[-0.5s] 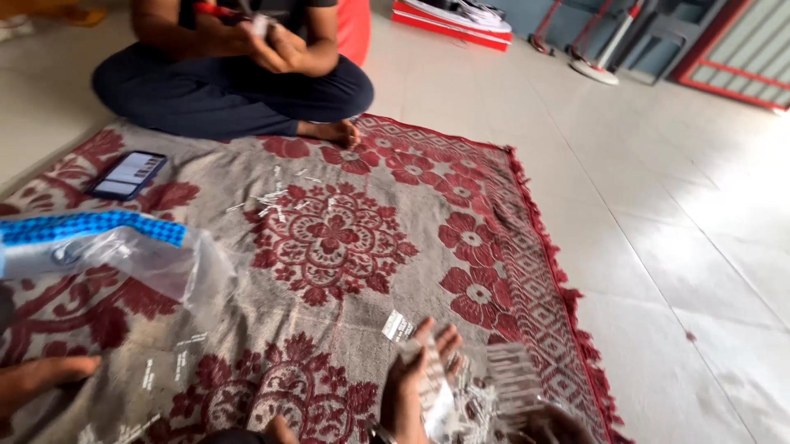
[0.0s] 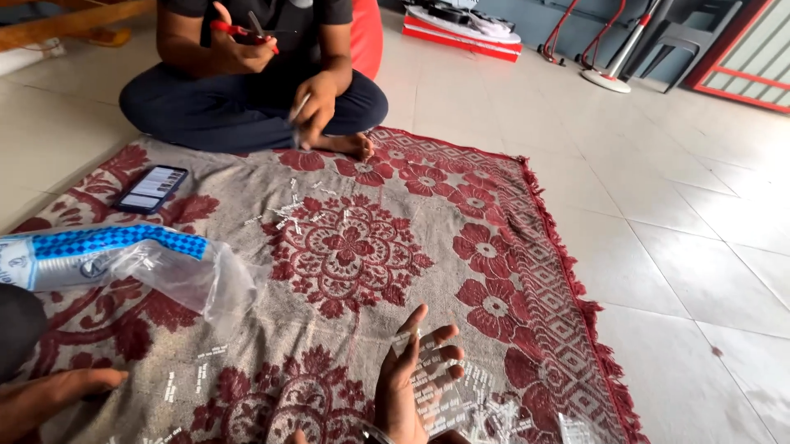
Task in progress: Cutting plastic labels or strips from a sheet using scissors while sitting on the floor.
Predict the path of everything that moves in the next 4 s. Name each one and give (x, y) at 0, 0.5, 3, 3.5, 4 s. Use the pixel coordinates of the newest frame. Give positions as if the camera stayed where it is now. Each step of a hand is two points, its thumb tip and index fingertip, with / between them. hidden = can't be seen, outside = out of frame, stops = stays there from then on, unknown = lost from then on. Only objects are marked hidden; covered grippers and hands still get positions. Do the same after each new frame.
clear plastic label sheet with white print: (434, 385) (467, 426) (486, 427) stops
left hand: (415, 332)/(421, 305) (465, 389)/(475, 366) (476, 407)/(485, 413) (479, 408)/(487, 411) (476, 406)/(481, 414)

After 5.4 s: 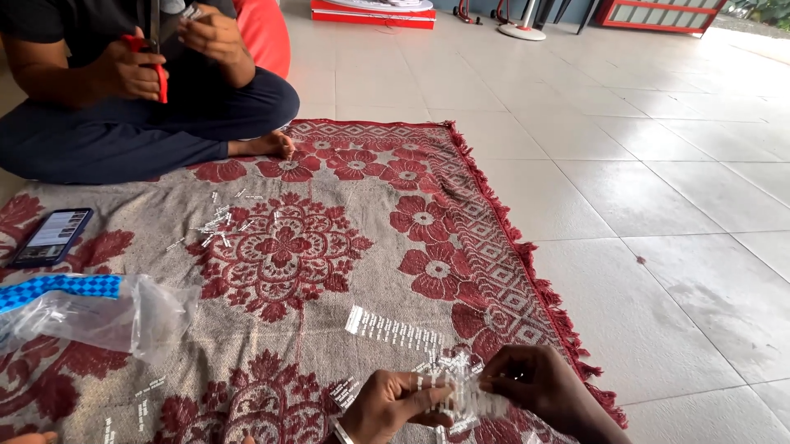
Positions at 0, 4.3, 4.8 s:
clear plastic label sheet with white print: (459, 395) (440, 364) (441, 360)
left hand: (438, 394)/(444, 398) (415, 358)/(422, 366) (421, 361)/(428, 366)

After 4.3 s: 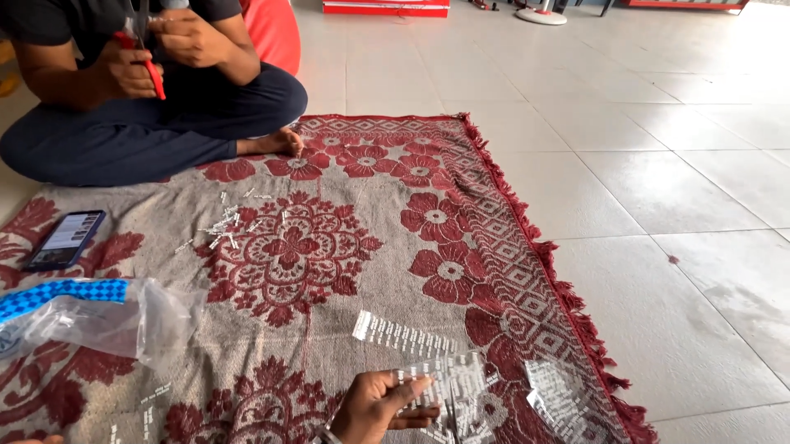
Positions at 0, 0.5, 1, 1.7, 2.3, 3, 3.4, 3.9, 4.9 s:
teal-handled scissors: hidden hidden (462, 436) (459, 435) (466, 434) (465, 437) (466, 431) outside outside
clear plastic label sheet with white print: (444, 388) (445, 386) (447, 387) (443, 384) (448, 388) (443, 390) (446, 392) (413, 409) (396, 437)
left hand: (417, 383)/(425, 390) (422, 388)/(431, 391) (423, 386)/(432, 390) (422, 383)/(426, 392) (431, 389)/(436, 396) (429, 389)/(433, 398) (430, 395)/(436, 398) (396, 414)/(404, 418) (392, 441)/outside

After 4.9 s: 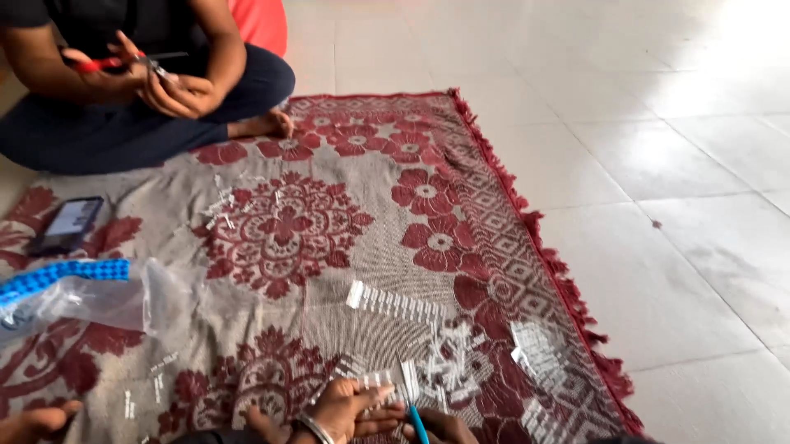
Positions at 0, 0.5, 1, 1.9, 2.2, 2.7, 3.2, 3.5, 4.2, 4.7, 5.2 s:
clear plastic label sheet with white print: (388, 385) (386, 386) (374, 368) (384, 363) stops
left hand: (383, 388)/(390, 392) (382, 388)/(390, 390) (376, 373)/(379, 378) (388, 360)/(382, 358) (389, 360)/(385, 364) stops
right hand: (410, 426)/(404, 418) (411, 410)/(407, 416) (418, 416)/(411, 417) (408, 435)/(414, 430) (411, 432)/(412, 426) (418, 426)/(411, 431) (416, 424)/(409, 429) (416, 422)/(409, 429) (415, 420)/(410, 427) (423, 432)/(412, 429) (420, 421)/(413, 438)

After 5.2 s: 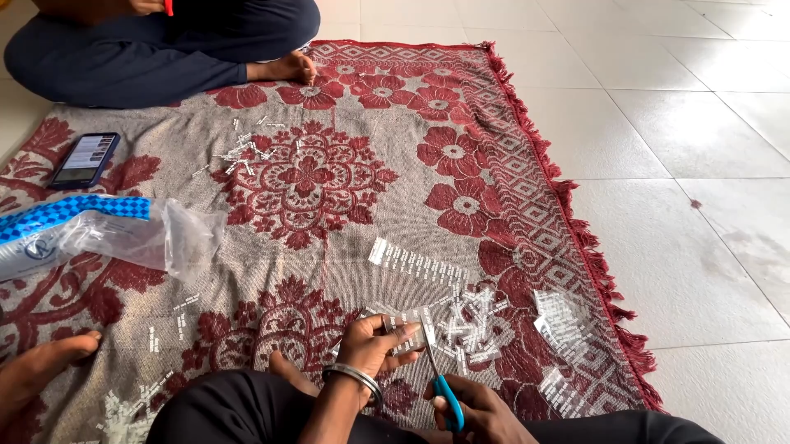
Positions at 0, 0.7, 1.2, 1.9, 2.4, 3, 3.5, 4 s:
teal-handled scissors: (439, 379) (442, 375) (441, 374) (443, 371) (441, 366) (443, 366) (442, 363) (467, 343)
left hand: (410, 327)/(410, 328) (416, 332)/(414, 329) (415, 329)/(414, 332) (419, 331)/(416, 334) (418, 333)/(415, 336) (422, 336)/(420, 338) stops
right hand: (440, 389)/(429, 403) (443, 390)/(433, 397) (440, 389)/(434, 400) (442, 385)/(440, 400) (438, 380)/(436, 397) (441, 379)/(444, 400) (441, 374)/(440, 398) (465, 356)/(455, 363)

